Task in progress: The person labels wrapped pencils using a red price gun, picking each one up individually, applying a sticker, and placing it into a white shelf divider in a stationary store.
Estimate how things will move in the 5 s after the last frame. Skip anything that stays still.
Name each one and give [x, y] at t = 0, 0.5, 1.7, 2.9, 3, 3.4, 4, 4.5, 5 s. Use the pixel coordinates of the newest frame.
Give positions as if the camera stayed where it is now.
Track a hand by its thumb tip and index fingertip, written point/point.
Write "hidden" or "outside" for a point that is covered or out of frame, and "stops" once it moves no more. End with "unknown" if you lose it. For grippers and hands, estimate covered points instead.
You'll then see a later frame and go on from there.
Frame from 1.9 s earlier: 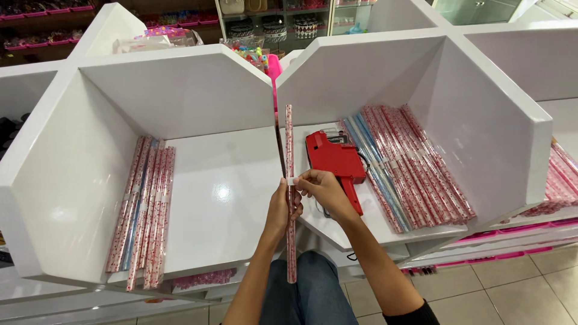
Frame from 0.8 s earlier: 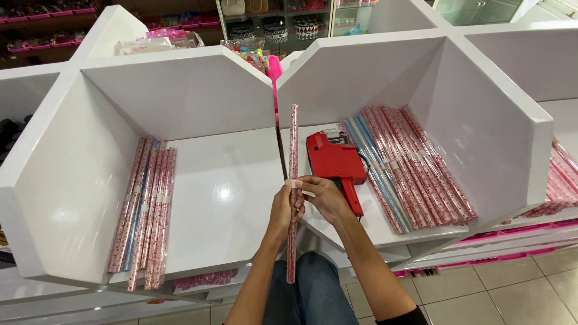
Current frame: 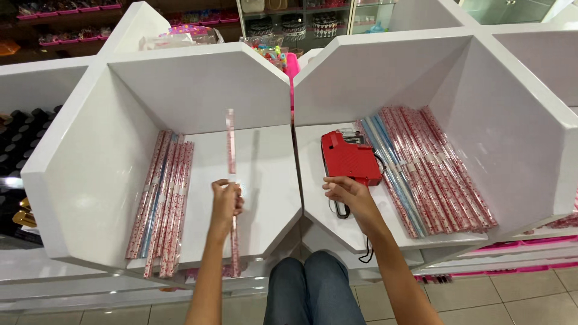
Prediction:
red-patterned wrapped roll: [233, 191] [167, 189] [166, 199] stops
red-patterned wrapped roll: hidden hidden hidden [410, 151] [392, 149] [313, 174] [312, 174] [301, 178] [295, 180]
left hand: [238, 182]/[238, 185] [176, 187]/[170, 188] [206, 199]/[193, 194] [246, 214]/[244, 207] [257, 208]/[255, 200] [302, 172]/[308, 165] [299, 174]/[307, 169] [306, 177]/[313, 175] [297, 177]/[307, 181]
right hand: [328, 185]/[323, 179] [357, 184]/[351, 178] [385, 173]/[380, 168] [409, 154]/[409, 158] [393, 155]/[390, 158] [321, 179]/[315, 178] [318, 180]/[312, 178] [308, 185]/[303, 186] [307, 187]/[304, 190]

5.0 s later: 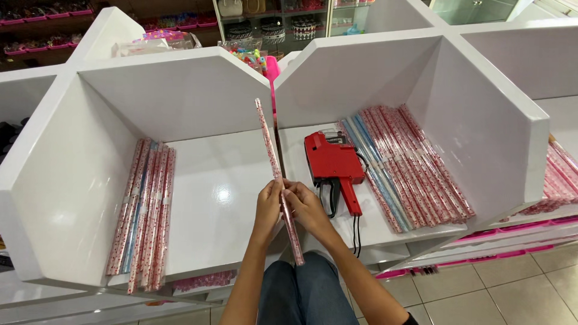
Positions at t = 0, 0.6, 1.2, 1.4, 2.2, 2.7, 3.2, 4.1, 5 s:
red price gun: [334, 163] [334, 163] [333, 163] [335, 161] [342, 171] [342, 179] [333, 184] [340, 166] [340, 165]
red-patterned wrapped roll: [279, 182] [251, 187] [255, 188] [253, 189] [266, 185] [269, 176] [269, 164] [264, 170] [286, 177]
left hand: [280, 179]/[290, 183] [253, 183]/[261, 190] [256, 185]/[264, 190] [254, 186]/[262, 190] [269, 180]/[281, 182] [278, 169]/[286, 172] [285, 156]/[287, 162] [269, 168]/[284, 176] [283, 180]/[287, 179]
right hand: [291, 189]/[288, 192] [354, 180]/[360, 190] [330, 185]/[338, 189] [327, 184]/[329, 184] [344, 194]/[332, 197] [339, 202]/[339, 215] [333, 210]/[330, 212] [335, 186]/[357, 194] [291, 180]/[291, 183]

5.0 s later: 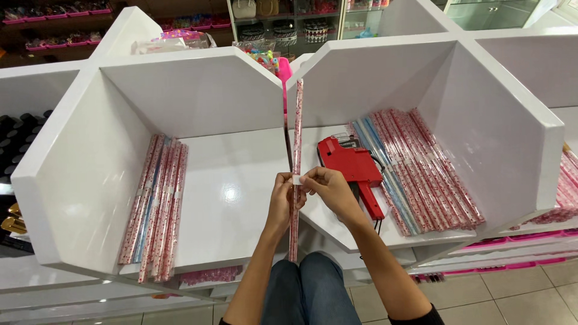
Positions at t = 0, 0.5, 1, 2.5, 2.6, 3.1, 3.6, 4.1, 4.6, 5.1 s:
red-patterned wrapped roll: [296, 176] [296, 176] [283, 170] [138, 203] [138, 203] [142, 201] hidden hidden hidden hidden
red-patterned wrapped roll: hidden hidden hidden hidden hidden hidden hidden [422, 163] [306, 177] [274, 184]
left hand: [292, 179]/[296, 178] [293, 177]/[297, 179] [282, 174]/[285, 177] [155, 200]/[151, 202] [154, 199]/[145, 200] [189, 199]/[181, 192] [251, 205]/[250, 200] [268, 202]/[268, 197] [309, 178]/[315, 177] [271, 181]/[283, 179]
right hand: [301, 179]/[301, 182] [300, 179]/[300, 182] [288, 182]/[289, 177] [309, 190]/[307, 184] [309, 190]/[306, 184] [335, 183]/[334, 179] [423, 174]/[429, 172] [418, 165]/[414, 170] [313, 193]/[317, 187] [348, 188]/[368, 192]

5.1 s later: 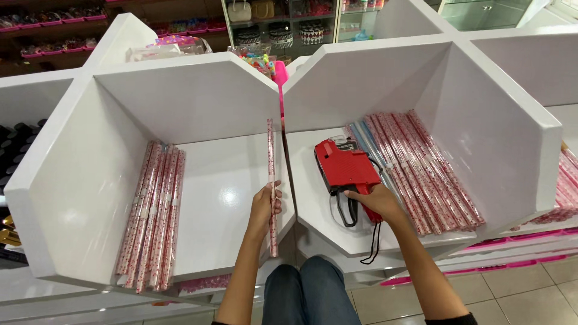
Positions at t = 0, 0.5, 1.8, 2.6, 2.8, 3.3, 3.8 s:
red price gun: [348, 170] [342, 167] [326, 185] [346, 169] stops
red-patterned wrapped roll: [272, 188] [269, 188] [268, 173] [264, 177] [268, 176] [277, 176] [285, 180]
left hand: [269, 185]/[281, 182] [268, 184]/[279, 183] [280, 164]/[285, 171] [273, 174]/[281, 180] [273, 174]/[284, 181] [276, 174]/[294, 183] [280, 180]/[294, 186]
right hand: [346, 191]/[366, 194] [343, 195]/[344, 189] [329, 213]/[325, 212] [345, 189]/[354, 195] [342, 188]/[364, 197] [303, 178]/[302, 178] [291, 177]/[289, 178]

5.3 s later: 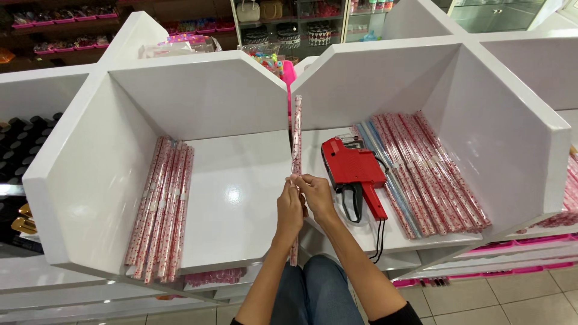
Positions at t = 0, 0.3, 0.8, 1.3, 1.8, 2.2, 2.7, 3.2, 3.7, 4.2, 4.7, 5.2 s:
red-patterned wrapped roll: [296, 180] [297, 179] [264, 185] [138, 204] [154, 207] [154, 207] [155, 204] hidden hidden hidden hidden hidden
red-patterned wrapped roll: hidden hidden hidden hidden hidden hidden hidden hidden [451, 172] [353, 164] [284, 193] [278, 196]
left hand: [292, 184]/[304, 189] [293, 184]/[304, 195] [270, 195]/[262, 194] [149, 206]/[146, 209] [162, 211]/[146, 208] [160, 207]/[153, 202] [173, 205]/[157, 206] [230, 213]/[228, 205] [242, 216]/[240, 207] [296, 196]/[296, 186] [285, 182]/[295, 180] [279, 183]/[287, 182]
right hand: [294, 176]/[292, 181] [293, 176]/[290, 183] [305, 175]/[295, 175] [351, 165]/[340, 163] [396, 162]/[385, 163] [392, 163]/[382, 164] [395, 163]/[384, 163] [440, 176]/[444, 170] [430, 178]/[443, 185] [365, 175]/[361, 177] [354, 182]/[369, 196] [350, 188]/[350, 184]

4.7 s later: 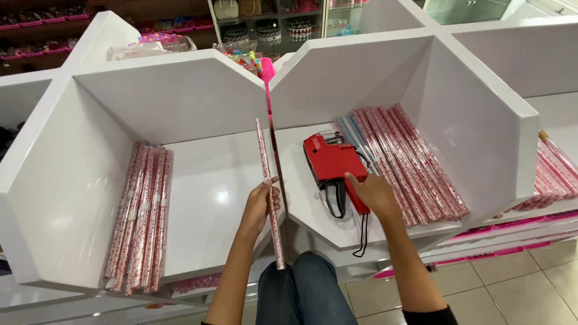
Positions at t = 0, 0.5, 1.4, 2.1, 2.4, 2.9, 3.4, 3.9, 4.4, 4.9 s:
red price gun: [336, 164] [334, 161] [316, 176] [331, 170] stops
red-patterned wrapped roll: [269, 192] [264, 195] [260, 177] [253, 177] [256, 181] [269, 181] [274, 184] stops
left hand: [270, 181]/[279, 179] [264, 183]/[272, 181] [267, 160]/[273, 166] [266, 171]/[267, 173] [270, 173]/[271, 176] [282, 176]/[283, 178] [269, 178]/[279, 183] [272, 174]/[278, 185] [270, 174]/[284, 182] [281, 176]/[289, 183]
right hand: [338, 178]/[353, 190] [334, 184]/[334, 180] [320, 204]/[318, 213] [329, 190]/[327, 201] [331, 190]/[344, 201] [289, 175]/[289, 177] [280, 176]/[279, 179] [275, 178]/[279, 182] [279, 178]/[278, 174] [278, 180]/[276, 176]

